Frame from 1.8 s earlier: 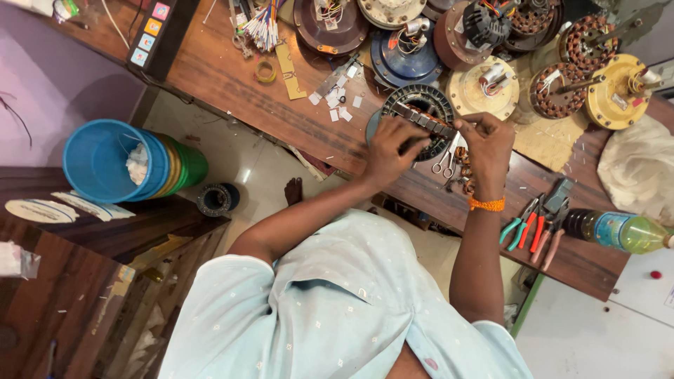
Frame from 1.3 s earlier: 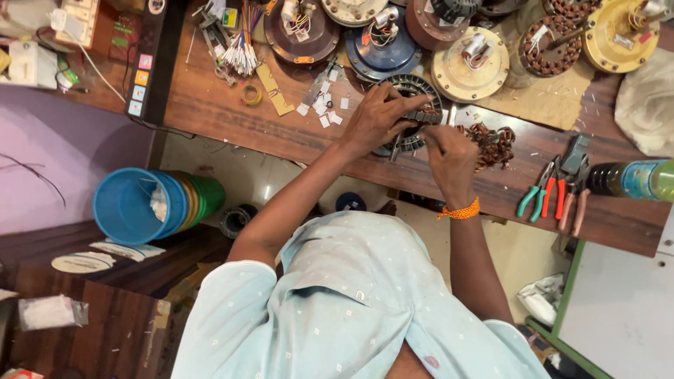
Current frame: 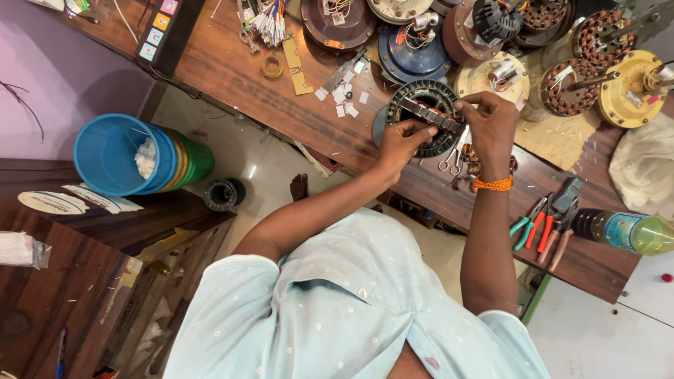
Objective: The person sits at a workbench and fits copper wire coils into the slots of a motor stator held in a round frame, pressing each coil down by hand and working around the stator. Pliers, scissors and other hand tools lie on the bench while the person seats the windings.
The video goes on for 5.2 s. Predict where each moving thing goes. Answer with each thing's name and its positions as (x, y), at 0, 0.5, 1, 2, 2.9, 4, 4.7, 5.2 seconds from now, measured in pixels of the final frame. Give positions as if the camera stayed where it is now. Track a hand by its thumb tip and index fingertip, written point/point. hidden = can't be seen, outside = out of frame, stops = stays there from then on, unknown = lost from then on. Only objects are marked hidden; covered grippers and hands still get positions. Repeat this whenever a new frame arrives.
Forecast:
copper-wound motor stator: (430, 115) (429, 127) (420, 124) (428, 118) (420, 119) stops
thin dark metal strip tool: (471, 105) (456, 149) (436, 177) (478, 125) (431, 170) (454, 122) (427, 154) (443, 175)
left hand: (434, 130)/(431, 135) (423, 137)/(451, 110) (409, 151)/(422, 145) (423, 134)/(416, 130) (406, 144)/(422, 139) (416, 137)/(420, 116) (406, 141)/(423, 135) (414, 139)/(421, 134)
right hand: (458, 103)/(461, 101) (446, 146)/(451, 143) (422, 167)/(427, 164) (461, 121)/(466, 121) (421, 162)/(424, 158) (441, 119)/(445, 118) (418, 144)/(422, 141) (428, 164)/(431, 161)

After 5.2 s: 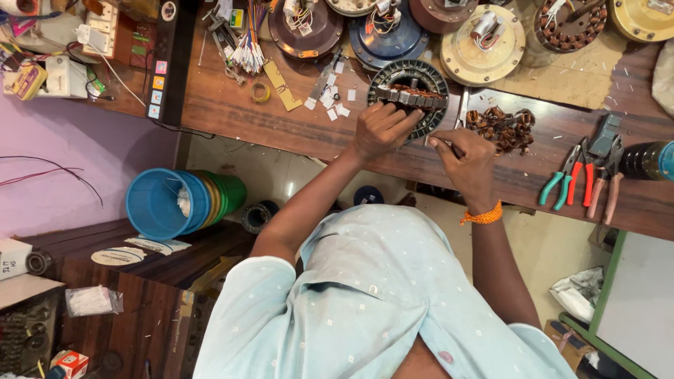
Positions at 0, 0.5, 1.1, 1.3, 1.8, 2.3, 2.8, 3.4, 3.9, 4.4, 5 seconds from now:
copper-wound motor stator: (411, 98) (407, 91) (409, 92) (414, 93) (417, 99) (415, 96) (414, 89) (421, 95) (419, 94) (417, 87) (425, 92)
thin dark metal strip tool: (451, 146) (436, 78) (435, 70) (457, 78) (448, 116) (450, 135) (447, 75) (456, 107) (447, 136) (449, 71) (472, 97)
left hand: (413, 117)/(418, 111) (415, 103)/(410, 110) (412, 103)/(410, 110) (417, 105)/(411, 109) (424, 112)/(430, 81) (427, 117)/(424, 110) (421, 103)/(416, 108) (425, 106)/(437, 76) (417, 121)/(423, 111) (423, 103)/(414, 106) (429, 106)/(439, 75)
right hand: (432, 138)/(434, 135) (422, 78)/(425, 75) (421, 74)/(423, 72) (437, 79)/(440, 76) (435, 113)/(439, 109) (436, 133)/(440, 125) (430, 74)/(434, 70) (443, 108)/(449, 102) (433, 131)/(437, 127) (433, 70)/(436, 66) (457, 97)/(461, 96)

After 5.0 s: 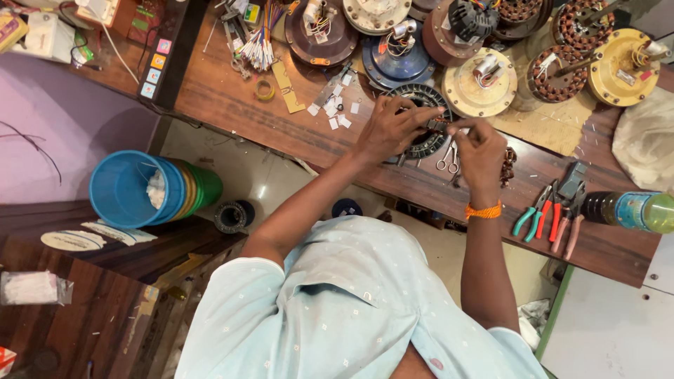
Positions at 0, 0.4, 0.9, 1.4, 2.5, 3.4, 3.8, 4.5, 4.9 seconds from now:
thin dark metal strip tool: (464, 131) (443, 147) (450, 161) (450, 106) (450, 165) (473, 120) (444, 146) (448, 117) (459, 107)
left hand: (424, 133)/(440, 106) (420, 134)/(434, 120) (422, 142)/(423, 134) (420, 129)/(415, 133) (425, 145)/(423, 139) (431, 138)/(441, 115) (423, 138)/(438, 123) (419, 134)/(413, 137) (417, 127)/(411, 120)
right hand: (450, 129)/(454, 128) (431, 140)/(437, 140) (433, 155)/(437, 150) (436, 104)/(438, 102) (434, 160)/(438, 156) (454, 119)/(459, 120) (432, 140)/(438, 143) (434, 117)/(439, 113) (443, 105)/(447, 105)

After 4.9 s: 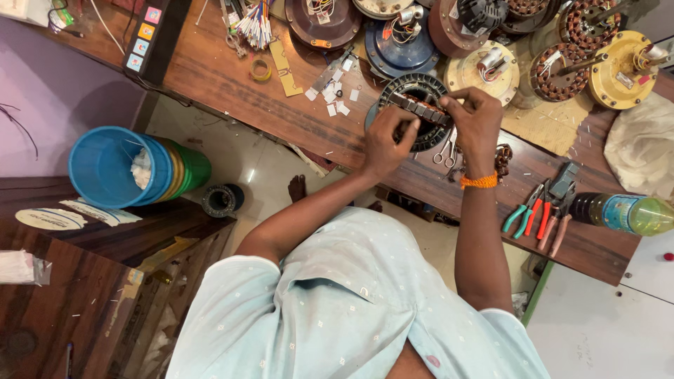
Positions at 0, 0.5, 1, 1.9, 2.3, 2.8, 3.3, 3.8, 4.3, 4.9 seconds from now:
thin dark metal strip tool: (460, 101) (452, 135) (441, 147) (451, 98) (468, 110) (442, 140) (452, 162) (452, 103) (461, 99) (447, 139)
left hand: (417, 119)/(411, 112) (422, 127)/(438, 101) (423, 137)/(437, 126) (420, 119)/(413, 123) (430, 130)/(437, 110) (422, 133)/(436, 118) (427, 135)/(431, 128) (427, 122)/(420, 125) (427, 123)/(419, 124) (427, 128)/(441, 113)
right hand: (444, 98)/(448, 98) (438, 130)/(445, 129) (428, 137)/(432, 136) (439, 94)/(442, 91) (452, 108)/(456, 108) (431, 133)/(436, 135) (434, 157)/(438, 153) (438, 101)/(441, 98) (443, 97)/(445, 97) (434, 133)/(441, 135)

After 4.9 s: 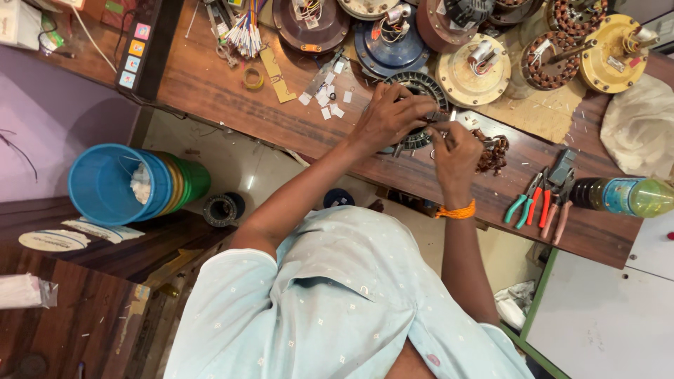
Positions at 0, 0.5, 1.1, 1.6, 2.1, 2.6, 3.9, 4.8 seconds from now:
thin dark metal strip tool: (442, 134) (439, 160) (446, 94) (466, 110) (440, 138) (449, 155) (442, 131) (422, 166)
left hand: (422, 124)/(434, 108) (417, 136)/(425, 127) (417, 117)/(409, 122) (423, 123)/(434, 102) (419, 130)/(430, 120) (421, 130)/(418, 126) (420, 125)/(430, 99) (405, 136)/(416, 132)
right hand: (429, 128)/(436, 129) (425, 154)/(429, 154) (432, 91)/(436, 90) (448, 109)/(453, 110) (428, 130)/(432, 128) (431, 150)/(435, 147) (428, 126)/(434, 126) (411, 154)/(413, 152)

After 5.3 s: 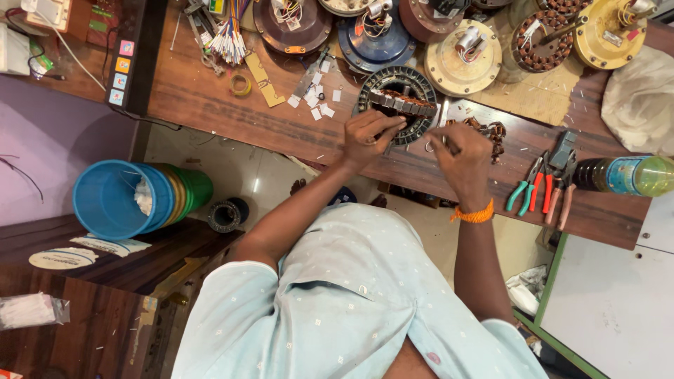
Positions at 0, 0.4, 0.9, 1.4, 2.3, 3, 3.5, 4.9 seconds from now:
thin dark metal strip tool: (445, 140) (431, 87) (456, 90) (426, 128) (443, 114) (453, 91) (425, 131) (439, 78)
left hand: (403, 124)/(405, 119) (400, 116)/(400, 115) (405, 111)/(399, 100) (406, 117)/(419, 89) (407, 112)/(400, 114) (413, 114)/(424, 84) (406, 120)/(415, 104) (405, 109)/(399, 111)
right hand: (428, 135)/(431, 133) (416, 86)/(420, 81) (438, 89)/(441, 88) (412, 125)/(417, 122) (428, 115)/(431, 109) (435, 91)/(438, 90) (413, 124)/(416, 122) (418, 82)/(419, 81)

